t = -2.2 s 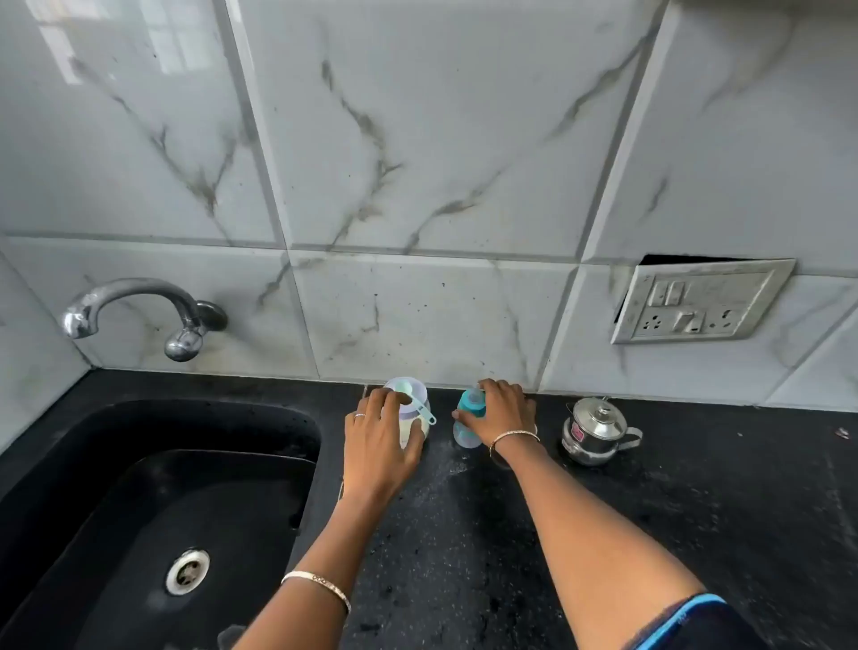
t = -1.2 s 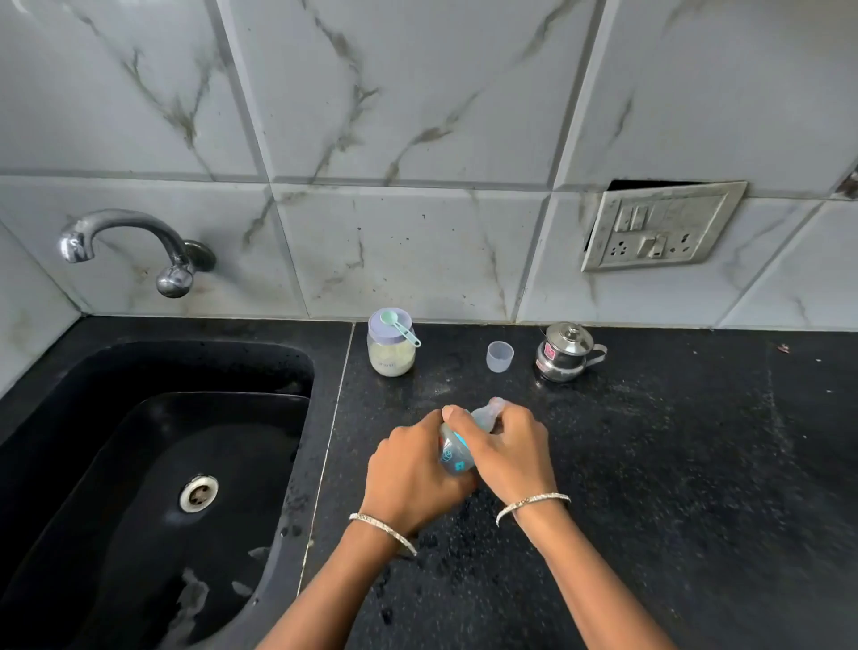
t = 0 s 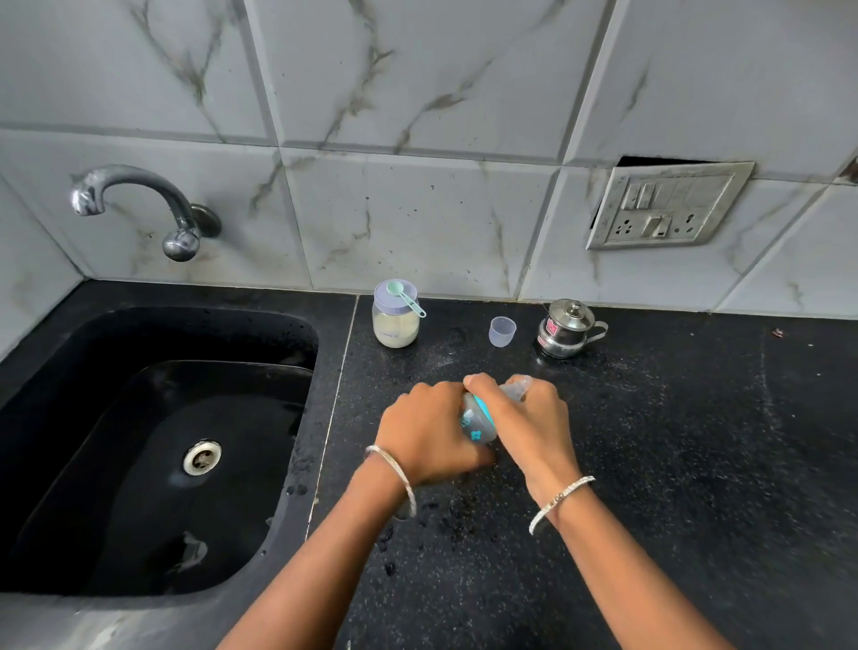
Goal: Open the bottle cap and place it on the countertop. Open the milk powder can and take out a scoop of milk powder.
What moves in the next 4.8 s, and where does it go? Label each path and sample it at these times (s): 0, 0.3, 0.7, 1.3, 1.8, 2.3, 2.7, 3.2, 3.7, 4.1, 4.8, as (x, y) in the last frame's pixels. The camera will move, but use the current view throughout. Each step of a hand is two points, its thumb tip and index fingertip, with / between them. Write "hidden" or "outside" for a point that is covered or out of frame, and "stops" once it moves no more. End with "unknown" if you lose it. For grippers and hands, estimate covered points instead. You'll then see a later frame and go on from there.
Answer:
clear baby bottle: (473, 425) (468, 423) (433, 441) (441, 416) (447, 416) (432, 408) (443, 416) (456, 420) stops
blue bottle cap with nipple: (493, 402) (503, 395) (471, 391) (472, 389) (475, 394) (503, 371) (512, 430) (504, 436) stops
left hand: (491, 447)/(468, 422) (489, 454)/(468, 439) (461, 463)/(466, 443) (460, 444)/(459, 418) (463, 441)/(460, 413) (471, 411)/(436, 393) (483, 431)/(451, 406) (491, 441)/(460, 411) (466, 461)/(444, 394) (390, 320)/(366, 312) (415, 329)/(381, 300)
right hand: (474, 377)/(499, 415) (477, 372)/(504, 405) (462, 401)/(457, 374) (483, 422)/(457, 393) (447, 363)/(478, 393) (495, 377)/(508, 350) (500, 443)/(515, 417) (497, 447)/(505, 416) (486, 446)/(504, 405) (466, 304)/(469, 327) (417, 310)/(421, 308)

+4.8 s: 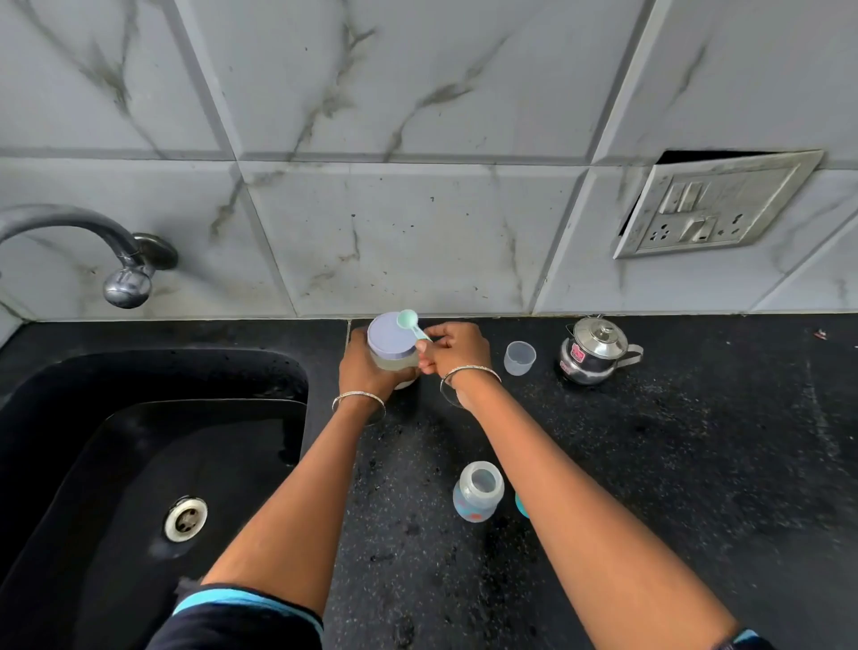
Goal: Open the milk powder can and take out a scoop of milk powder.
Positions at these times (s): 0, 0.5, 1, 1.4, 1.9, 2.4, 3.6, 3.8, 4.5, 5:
clear milk powder jar: (395, 360) (373, 429) (414, 539) (428, 558) (441, 584) (451, 592) (436, 572) (446, 575) (480, 597) (488, 615)
lavender jar lid: (391, 334) (382, 404) (433, 504) (467, 563) (475, 627) (496, 624) (625, 537) (617, 544) outside outside
mint green scoop: (414, 327) (448, 365) (435, 455) (462, 522) (459, 540) (465, 544) (663, 519) (639, 520) (507, 597) (525, 614)
left hand: (421, 367)/(378, 332) (412, 453)/(354, 390) (469, 545)/(415, 493) (499, 602)/(436, 485) (475, 645)/(426, 521) outside/(448, 523) outside/(429, 508) outside/(436, 510) outside/(467, 538) outside/(487, 553)
right hand: (422, 349)/(426, 344) (435, 366)/(451, 409) (374, 492)/(453, 481) (418, 533)/(466, 523) (431, 639)/(464, 516) outside/(494, 559) (592, 553)/(650, 539) (586, 571)/(637, 536) (532, 582)/(526, 574) (498, 610)/(501, 602)

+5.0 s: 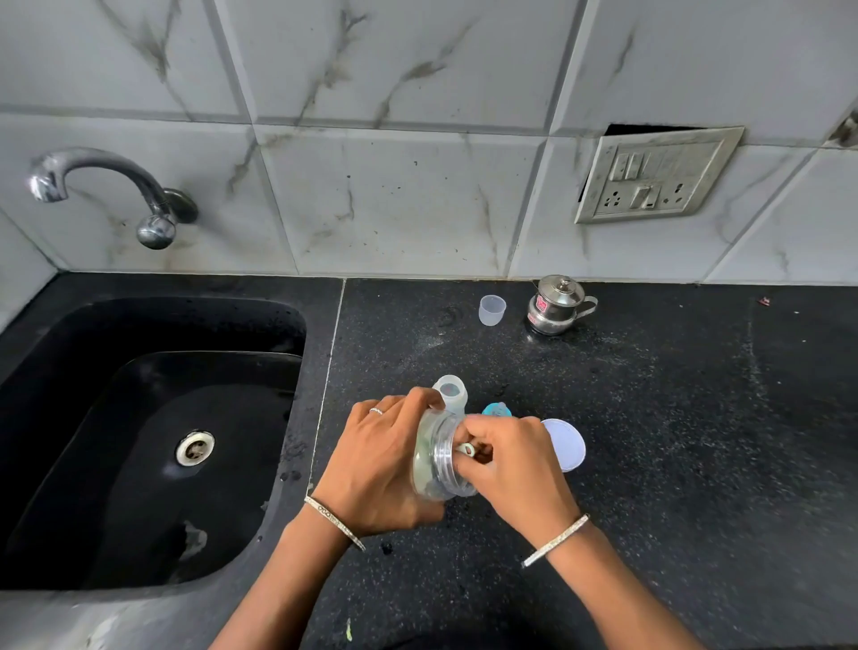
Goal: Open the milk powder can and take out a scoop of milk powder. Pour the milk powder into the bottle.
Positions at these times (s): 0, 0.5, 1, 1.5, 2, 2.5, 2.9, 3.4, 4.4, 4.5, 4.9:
clear milk powder jar: (438, 456) (420, 439) (394, 423) (371, 420) (375, 416) (377, 418) (384, 421) (398, 428) (409, 435) (409, 436) (414, 430)
lavender jar lid: (563, 444) (563, 444) (563, 444) (563, 444) (563, 444) (563, 444) (551, 436) (456, 368) (417, 411) (418, 413) (424, 405)
mint green scoop: (465, 449) (445, 428) (468, 382) (464, 386) (462, 390) (577, 386) (580, 400) (496, 332) (437, 352) (434, 352) (426, 340)
left hand: (446, 505)/(439, 408) (438, 488)/(408, 401) (429, 460)/(380, 389) (407, 454)/(357, 389) (409, 458)/(360, 384) (411, 463)/(365, 387) (418, 468)/(374, 389) (428, 476)/(385, 395) (427, 484)/(403, 396) (427, 483)/(404, 396) (431, 478)/(406, 391)
right hand: (447, 455)/(450, 448) (468, 429)/(471, 422) (495, 392)/(493, 384) (475, 397)/(474, 385) (476, 407)/(478, 399) (578, 422)/(553, 405) (526, 459)/(570, 412) (458, 417)/(469, 350) (442, 464)/(421, 377) (448, 462)/(421, 376) (468, 438)/(418, 371)

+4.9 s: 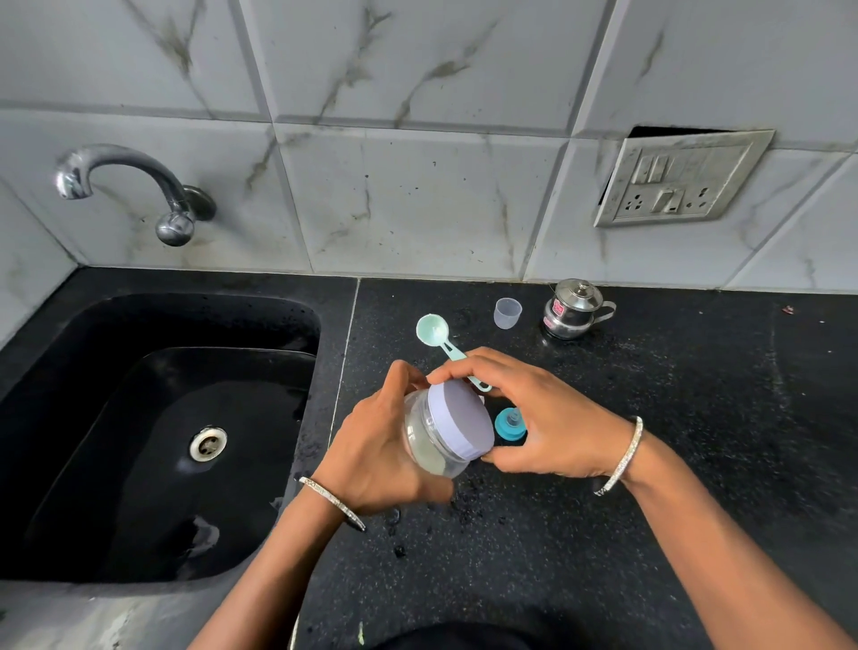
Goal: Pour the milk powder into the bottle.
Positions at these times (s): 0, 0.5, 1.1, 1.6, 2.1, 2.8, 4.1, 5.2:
clear milk powder jar: (433, 436) (434, 435) (439, 429) (439, 429) (439, 418) (432, 406) (434, 387) (421, 375)
lavender jar lid: (461, 420) (464, 420) (468, 408) (469, 405) (473, 393) (460, 381) (462, 360) (437, 347)
mint green scoop: (446, 344) (456, 351) (452, 340) (476, 359) (463, 330) (461, 319) (484, 323) (463, 276)
left hand: (449, 485)/(424, 396) (456, 486)/(429, 398) (458, 478)/(428, 392) (470, 478)/(431, 391) (469, 468)/(439, 380) (462, 451)/(441, 361) (473, 436)/(441, 341) (457, 419)/(423, 329)
right hand: (487, 445)/(437, 375) (470, 463)/(444, 375) (486, 450)/(443, 363) (458, 441)/(462, 389) (485, 441)/(449, 358) (464, 425)/(452, 354) (447, 369)/(475, 349) (433, 345)/(444, 305)

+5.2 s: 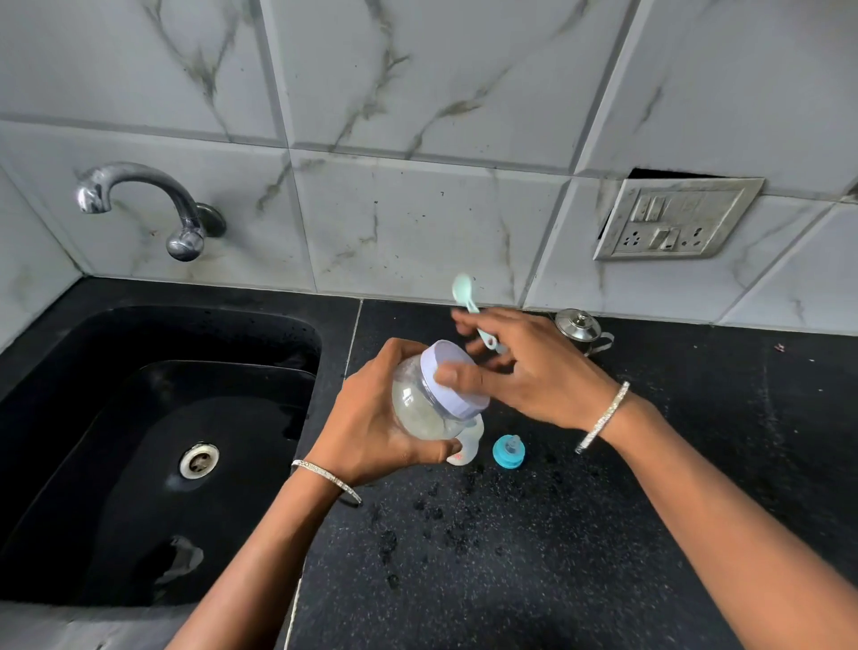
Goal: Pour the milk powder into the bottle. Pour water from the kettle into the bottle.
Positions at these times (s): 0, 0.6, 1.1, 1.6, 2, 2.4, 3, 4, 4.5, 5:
clear baby bottle: (465, 442) (465, 442) (465, 442) (465, 442) (465, 442) (465, 442) (465, 442) (465, 442) (451, 413) (427, 380)
clear milk powder jar: (426, 401) (423, 400) (422, 392) (406, 382) (406, 352) (403, 324) stops
lavender jar lid: (454, 378) (445, 381) (442, 359) (419, 348) (410, 319) (404, 299) stops
mint green scoop: (472, 306) (471, 325) (454, 318) (421, 301) (444, 277) (434, 282) (412, 292) stops
left hand: (460, 446)/(430, 355) (454, 441)/(428, 355) (452, 429)/(436, 346) (435, 412)/(421, 341) (432, 360)/(404, 315) (426, 327)/(401, 293) (429, 326)/(404, 292) (461, 456)/(450, 406) (480, 420)/(460, 392) (469, 376)/(439, 352)
right hand: (442, 372)/(450, 332) (422, 343)/(461, 359) (422, 347)/(449, 356) (394, 345)/(424, 336) (427, 294)/(434, 285) (433, 304)/(435, 302) (412, 305)/(414, 314) (550, 415)/(546, 415) (600, 394)/(602, 396) (607, 330)/(607, 336)

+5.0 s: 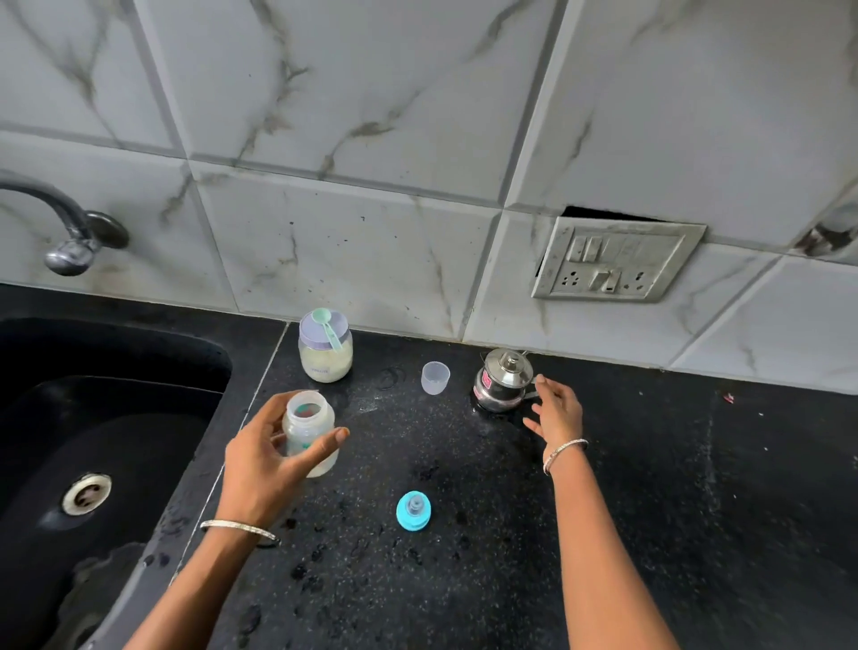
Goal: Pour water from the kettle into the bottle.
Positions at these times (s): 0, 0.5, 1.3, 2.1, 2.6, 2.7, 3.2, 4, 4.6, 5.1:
clear baby bottle: (310, 433) (308, 438) (335, 444) (332, 463) (324, 468) (327, 469) (334, 471) (338, 471) (332, 466) (330, 465)
small steel kettle: (503, 381) (504, 395) (450, 430) (392, 411) (393, 409) (390, 410) (396, 412) (398, 404) (394, 403) (389, 401)
left hand: (346, 437)/(321, 404) (346, 441)/(318, 407) (358, 470)/(343, 431) (343, 498)/(335, 447) (336, 504)/(329, 451) (339, 505)/(332, 453) (347, 507)/(340, 456) (365, 504)/(349, 446) (361, 519)/(312, 398) (349, 520)/(318, 436)
right hand: (536, 376)/(538, 382) (524, 392)/(528, 412) (482, 382)/(486, 416) (373, 352)/(408, 377) (377, 354)/(407, 375) (377, 356)/(405, 381) (381, 356)/(407, 381) (377, 352)/(405, 372) (370, 350)/(394, 367) (364, 349)/(385, 360)

